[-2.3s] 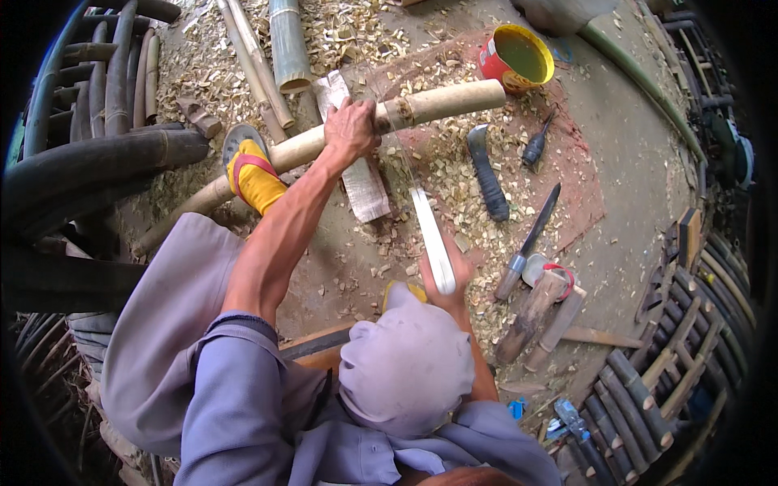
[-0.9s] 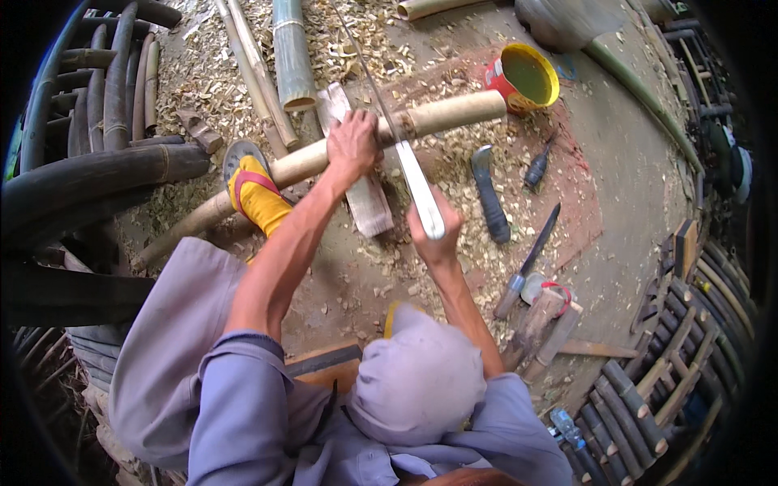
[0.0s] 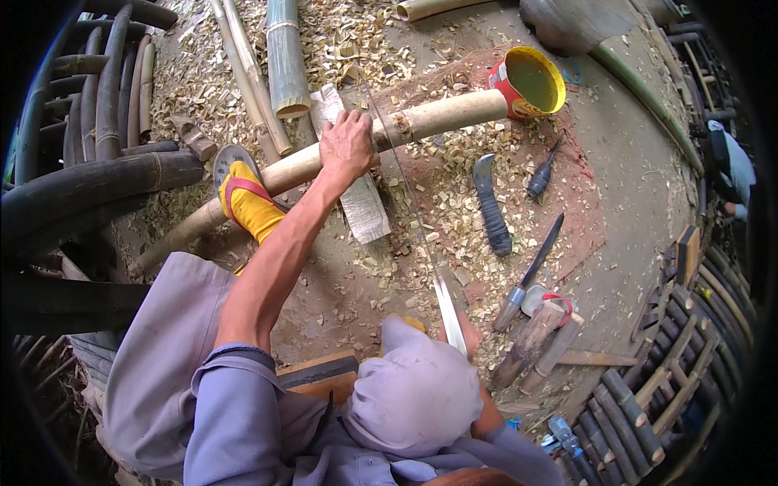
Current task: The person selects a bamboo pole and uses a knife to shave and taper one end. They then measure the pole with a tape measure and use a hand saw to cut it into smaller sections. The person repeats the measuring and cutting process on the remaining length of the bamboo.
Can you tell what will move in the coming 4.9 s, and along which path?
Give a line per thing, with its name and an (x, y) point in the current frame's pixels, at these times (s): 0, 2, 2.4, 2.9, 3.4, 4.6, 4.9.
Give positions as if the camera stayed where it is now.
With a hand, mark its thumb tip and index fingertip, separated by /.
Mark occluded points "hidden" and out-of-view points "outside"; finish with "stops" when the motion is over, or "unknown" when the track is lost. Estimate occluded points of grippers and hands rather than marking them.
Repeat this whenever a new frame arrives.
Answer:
white-handled hand saw: (435, 270) (439, 277) (429, 240) (392, 161) (406, 205) (436, 296) (407, 187)
right hand: (440, 316)/(450, 294) (445, 311)/(452, 290) (442, 300)/(451, 282) (415, 233)/(430, 193) (422, 253)/(427, 223) (444, 360)/(454, 337) (410, 216)/(418, 187)

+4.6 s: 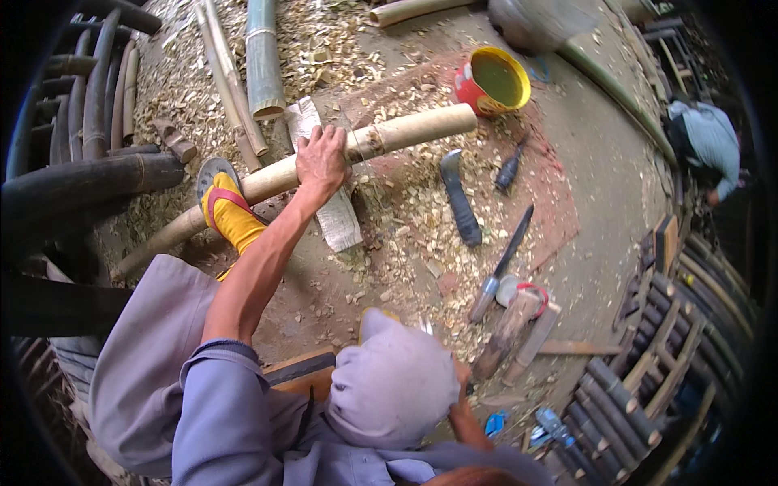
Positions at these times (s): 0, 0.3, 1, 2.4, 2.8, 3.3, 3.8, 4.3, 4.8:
long bamboo pole: (284, 174) (285, 172) (276, 173) (252, 184) (252, 184) (252, 184) (252, 184) (266, 181) (220, 203)
short bamboo section: hidden hidden hidden (417, 122) (425, 143) (429, 239) (414, 253) (542, 271) hidden
white-handled hand saw: (411, 286) (374, 175) (407, 261) (550, 291) (529, 328) (538, 312) (523, 332) stops
left hand: (339, 158)/(339, 138) (341, 149)/(343, 136) (334, 147)/(336, 135) (379, 143)/(372, 92) (391, 146)/(405, 109) (402, 256)/(407, 216) (351, 279)/(381, 223) (214, 239)/(221, 207) (216, 219)/(215, 191)
right hand: (423, 350)/(431, 327) (381, 207)/(388, 179) (421, 318)/(422, 295) (529, 333)/(543, 321) (503, 361)/(520, 353) (494, 334)/(517, 320) (473, 266)/(472, 230) (525, 226)/(531, 199) (358, 114)/(363, 79)

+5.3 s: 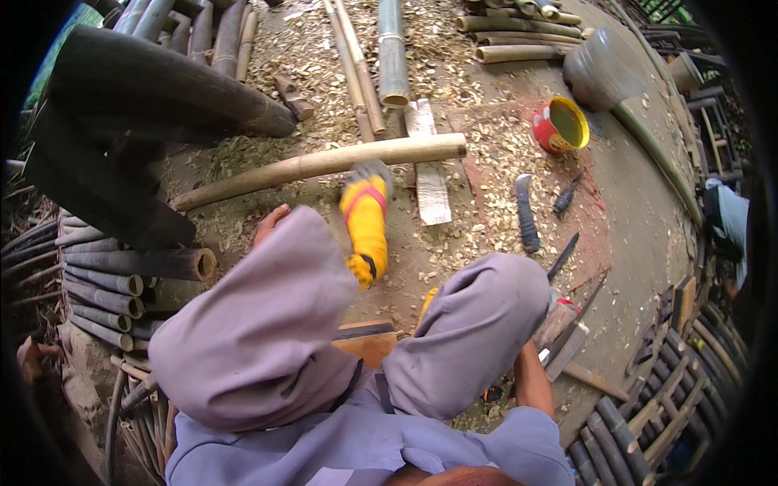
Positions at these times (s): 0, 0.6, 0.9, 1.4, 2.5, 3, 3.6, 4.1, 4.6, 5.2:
long bamboo pole: (316, 164) (364, 175) (391, 157) (390, 45) (372, 194) (364, 190) (376, 192) stops
orange and black tape measure: (492, 394) (492, 394) (492, 394) (492, 394) hidden hidden (463, 281) (409, 246) (409, 220) (427, 203)
pale wooden block: (428, 168) (429, 172) (425, 173) (419, 170) (436, 187) stops
left hand: (281, 204)/(287, 208) (319, 175)/(324, 175) (392, 154)/(392, 146) outside (342, 207)/(347, 177) (341, 200)/(342, 169) (378, 203)/(376, 167) (366, 236)/(370, 233) (216, 207)/(221, 208) (205, 213)/(205, 219)
right hand: (486, 273)/(489, 260) (423, 218)/(447, 196) (415, 219)/(445, 193) (402, 217)/(436, 187) (478, 331)/(495, 324) (484, 309)/(490, 304) (473, 267)/(455, 270) (403, 255)/(419, 239) (414, 233)/(427, 212) (414, 205)/(429, 182)

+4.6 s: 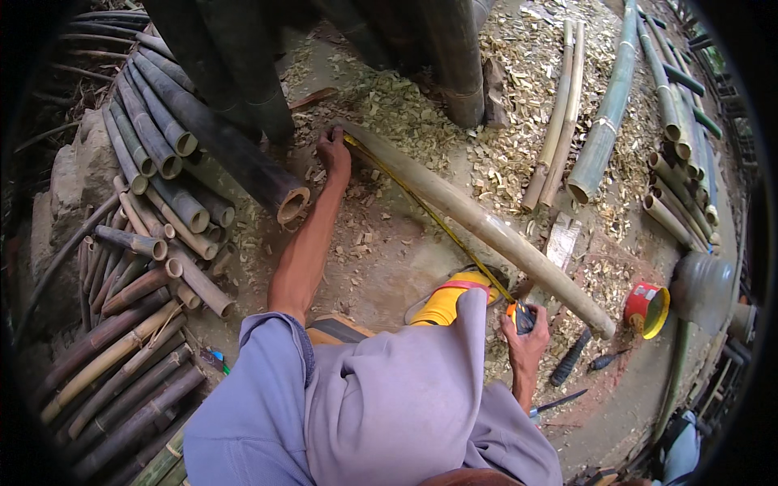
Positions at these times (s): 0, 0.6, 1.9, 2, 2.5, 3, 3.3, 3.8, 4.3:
long bamboo pole: (477, 219) (477, 219) (560, 275) (593, 313) stops
orange and black tape measure: (521, 317) (535, 293) (606, 333) (607, 334) (604, 318) (601, 318) stops
curved knife with black wrapped handle: (569, 360) (569, 360) (569, 360) (569, 360) (569, 360) (565, 371) (546, 332) (546, 325) (545, 323)
left hand: (335, 125)/(338, 129) (314, 117)/(309, 121) (480, 242)/(505, 218) (522, 267)/(545, 242) (569, 310)/(586, 292) stops
right hand: (506, 318)/(527, 307) (524, 294)/(548, 285) (592, 325)/(606, 323) (594, 324)/(606, 325) (591, 341)/(601, 343) (555, 362)/(561, 360) (526, 340)/(539, 332) (525, 332)/(541, 325) (524, 330)/(539, 324)

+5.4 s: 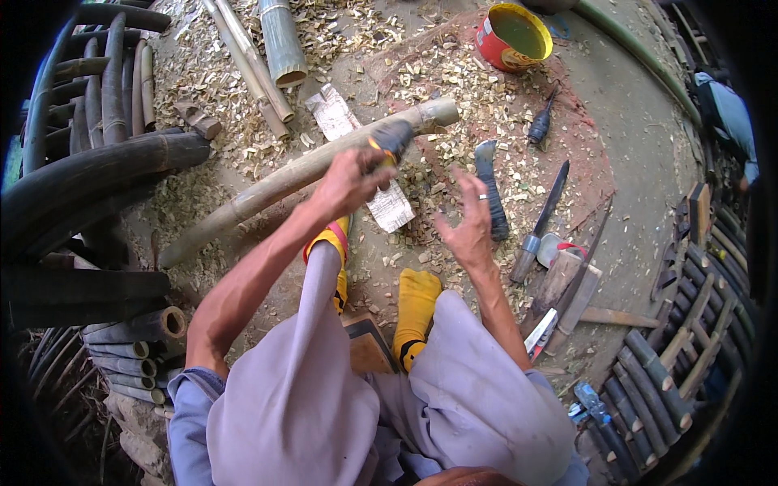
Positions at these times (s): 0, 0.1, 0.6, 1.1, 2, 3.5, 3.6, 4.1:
white-handled hand saw: (566, 295) (566, 295) (566, 295) (566, 295) (562, 306) (451, 232) (449, 228) (457, 246)
orange and black tape measure: (390, 141) (432, 181) (419, 250) (473, 293) (472, 318) hidden hidden hidden
left hand: (395, 176)/(389, 177) (411, 208)/(407, 211) (400, 260)/(396, 254) (300, 193)/(308, 155) (382, 145)/(370, 112) (389, 130)/(372, 122) stops
right hand: (438, 211)/(456, 168) (422, 218)/(440, 170) (414, 260)/(419, 236) (459, 308)/(475, 292) (527, 350)/(548, 328) (473, 297)/(487, 269) (470, 290)/(484, 262) (475, 305)/(485, 281)

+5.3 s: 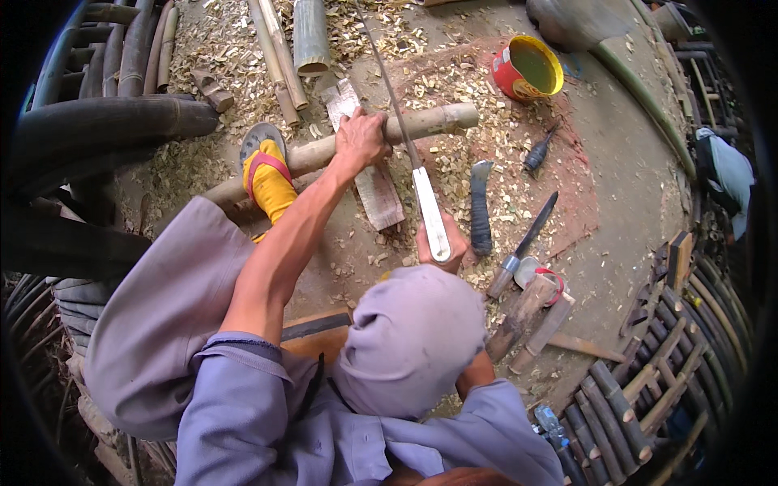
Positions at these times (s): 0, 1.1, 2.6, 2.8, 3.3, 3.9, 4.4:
long bamboo pole: (311, 156) (319, 169) (316, 169) (323, 169) (319, 168) (319, 161) (322, 161)
white-handled hand saw: (416, 164) (433, 248) (428, 242) (431, 232) (427, 225) (409, 156) (413, 155)
left hand: (385, 152)/(381, 127) (390, 166)/(384, 147) (384, 168)/(381, 147) (388, 166)/(385, 142) (385, 160)/(383, 137) stops
right hand: (424, 226)/(432, 210) (440, 331)/(454, 312) (438, 327)/(452, 307) (433, 292)/(443, 273) (431, 286)/(444, 266) (422, 229)/(430, 214) (419, 238)/(430, 217)

